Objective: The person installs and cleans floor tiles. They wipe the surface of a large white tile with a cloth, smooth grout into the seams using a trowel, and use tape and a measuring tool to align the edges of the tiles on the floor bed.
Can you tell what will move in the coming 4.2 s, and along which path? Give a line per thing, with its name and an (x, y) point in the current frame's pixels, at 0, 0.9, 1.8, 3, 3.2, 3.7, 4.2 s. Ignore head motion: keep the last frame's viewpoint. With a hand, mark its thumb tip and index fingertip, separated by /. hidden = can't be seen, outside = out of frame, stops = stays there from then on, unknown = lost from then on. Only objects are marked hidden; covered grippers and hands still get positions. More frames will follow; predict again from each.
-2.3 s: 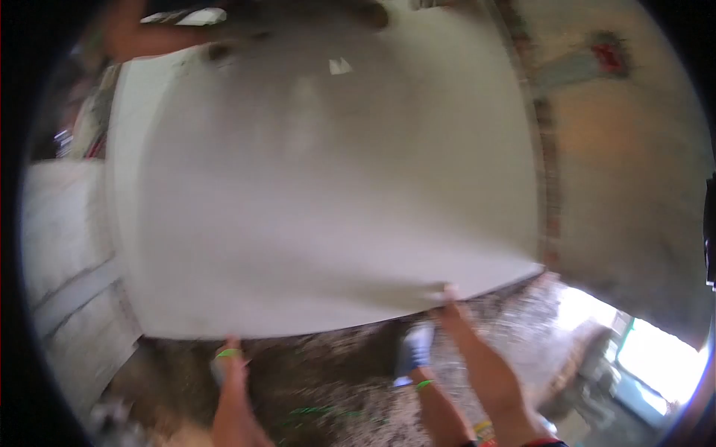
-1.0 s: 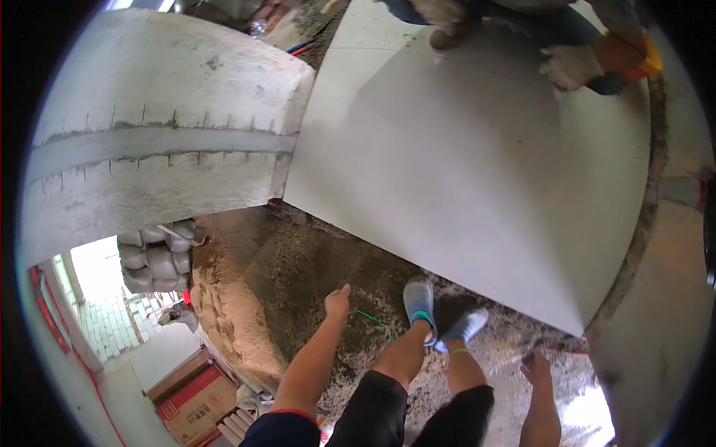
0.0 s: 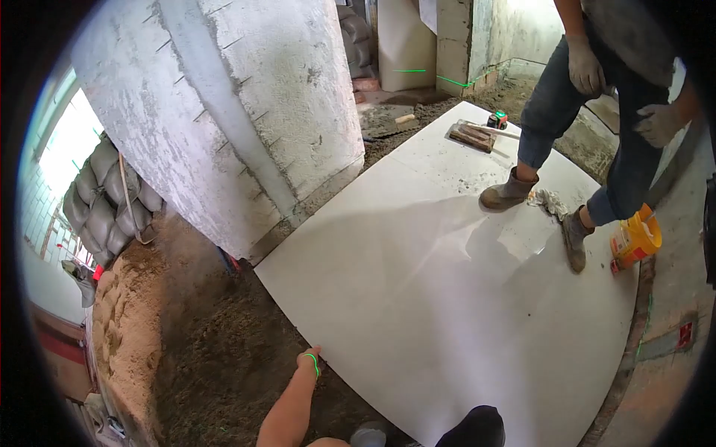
left hand: (319, 347)/(314, 353) (317, 339)/(315, 345) (318, 342)/(319, 347) (321, 345)/(318, 352) (315, 344)/(300, 355) (299, 317)/(287, 327) (391, 268)/(367, 256)
right hand: (494, 415)/(486, 424) (494, 406)/(485, 418) (493, 408)/(484, 423) (493, 436)/outside outside (538, 399)/(554, 407) (554, 395)/(564, 402)

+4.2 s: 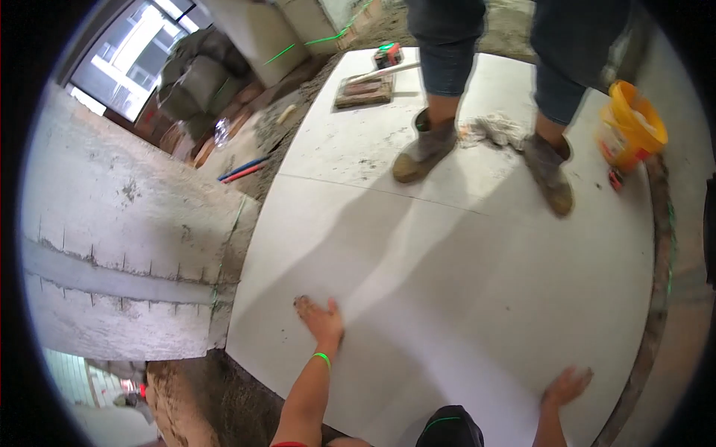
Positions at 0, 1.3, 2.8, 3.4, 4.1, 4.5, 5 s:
white cleaning cloth: (493, 132) hidden outside outside outside outside outside
left hand: (330, 301)/(302, 299) (333, 249)/(305, 247) outside/(208, 421) outside outside outside outside
right hand: (576, 366)/(591, 368) (507, 137)/(516, 131) outside outside outside outside outside

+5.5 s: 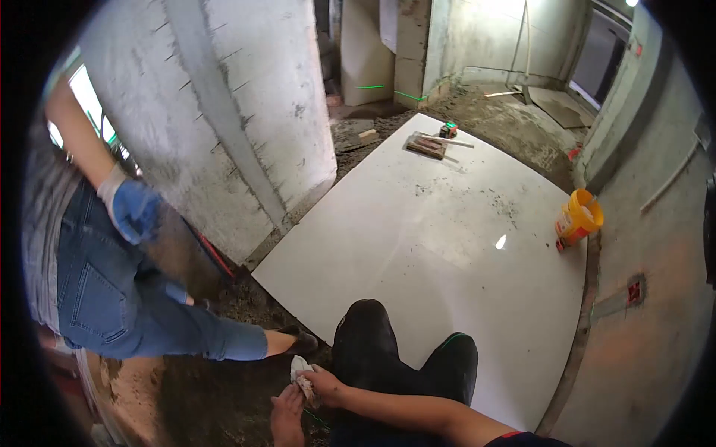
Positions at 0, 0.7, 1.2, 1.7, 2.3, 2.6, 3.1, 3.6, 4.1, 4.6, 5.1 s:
white cleaning cloth: (302, 375) (293, 366) (298, 347) (323, 308) (364, 298) (360, 281) (380, 297) (400, 301) (376, 307) (524, 373) (371, 234)
left hand: (279, 390)/(297, 385) (290, 378)/(279, 370) (300, 350)/(305, 338) (305, 292)/(307, 291) (336, 283)/(353, 275) (349, 269)/(356, 265) (370, 279)/(384, 279) (342, 283)/(347, 287) (334, 321)/(320, 317) (354, 265)/(329, 267) (346, 274)/(326, 270)
right hand: (301, 365)/(300, 370) (284, 359)/(281, 362) (303, 330)/(298, 350) (322, 318)/(316, 307) (417, 283)/(373, 276) (400, 308)/(377, 296) (385, 321)/(394, 291) (394, 310)/(397, 295) (360, 317)/(353, 303) (531, 347)/(539, 350) (361, 239)/(363, 228)

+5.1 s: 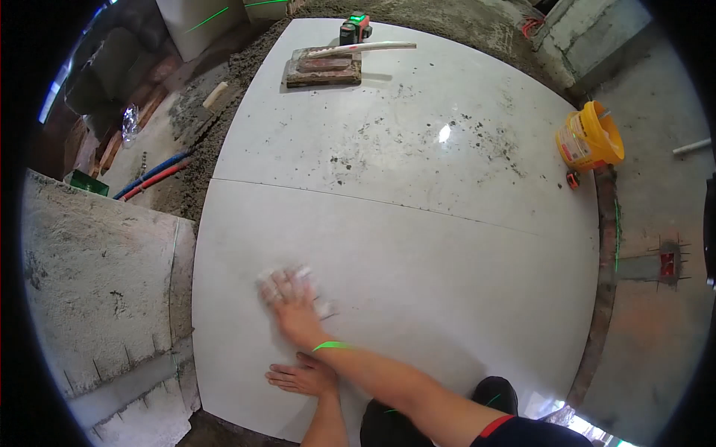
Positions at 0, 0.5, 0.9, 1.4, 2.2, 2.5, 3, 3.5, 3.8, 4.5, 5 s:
white cleaning cloth: (294, 291) (502, 242) (488, 279) (581, 257) (557, 418) (573, 303) (551, 365) (509, 345) (539, 429) (575, 263) (561, 376)
left hand: (296, 356)/(270, 369) (292, 357)/(268, 367) (288, 351)/(267, 364) (329, 306)/(300, 308) (443, 280)/(417, 265) (529, 354)/(526, 345) (476, 330)/(477, 302) (471, 331)/(481, 296) (476, 339)/(483, 297) stops
right hand: (284, 308)/(277, 287) (491, 241)/(494, 229) (469, 285)/(473, 271) (568, 248)/(577, 240) (552, 418)/(559, 414) (563, 316)/(570, 306) (544, 363)/(552, 355) (503, 360)/(507, 350) (535, 423)/(537, 421) (569, 251)/(579, 245) (559, 369)/(568, 369)

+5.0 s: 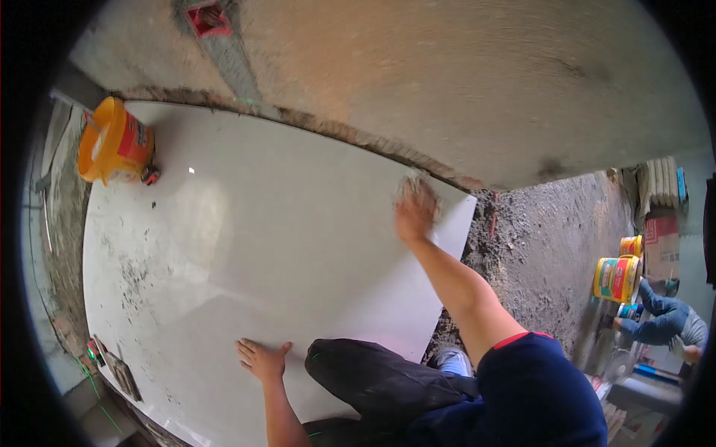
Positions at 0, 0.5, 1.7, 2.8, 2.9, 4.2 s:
white cleaning cloth: (417, 198) (433, 230) (326, 404) outside outside (312, 335)
left hand: (287, 348)/(242, 343) outside (357, 443)/outside outside outside (333, 345)/(323, 330)
right hand: (402, 200)/(413, 181) (422, 236)/(430, 209) (335, 419)/(315, 411) (311, 364)/(292, 355) (311, 364)/(292, 355) (225, 328)/(212, 310)

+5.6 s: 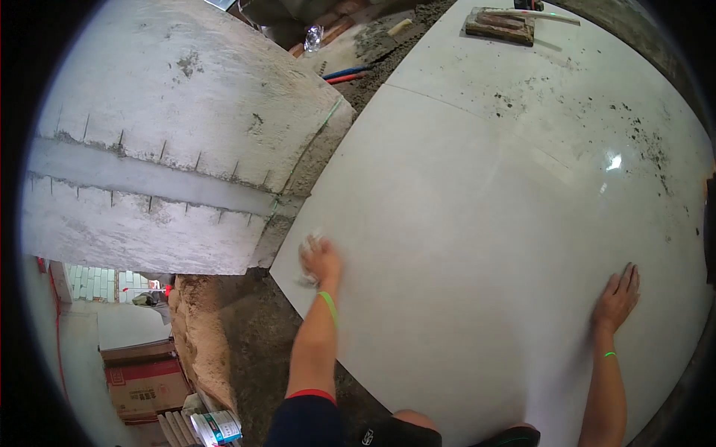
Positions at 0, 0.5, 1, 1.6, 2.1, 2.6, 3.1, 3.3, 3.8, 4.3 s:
white cleaning cloth: (312, 257) (303, 214) (377, 120) (394, 106) (597, 105) stops
rectangular tile trowel with white handle: (501, 26) (501, 26) (501, 26) (501, 26) (501, 26) (501, 26) (501, 26) (499, 33) (535, 241) (555, 331)
left hand: (333, 241)/(321, 238) (317, 199)/(302, 213) (398, 100)/(374, 107) (410, 104)/(395, 97) (579, 95)/(562, 75) (434, 151)/(406, 147) (443, 146)/(411, 148) (442, 145)/(411, 147) (445, 148)/(418, 140) (398, 318)/(383, 292)
right hand: (618, 276)/(632, 264) (619, 278)/(634, 266) (617, 288)/(632, 275) (611, 291)/(627, 281) (606, 295)/(622, 283) (613, 288)/(631, 276) (569, 39)/(562, 23) (552, 46)/(563, 48) (583, 307)/(595, 302) (588, 369)/(597, 367)

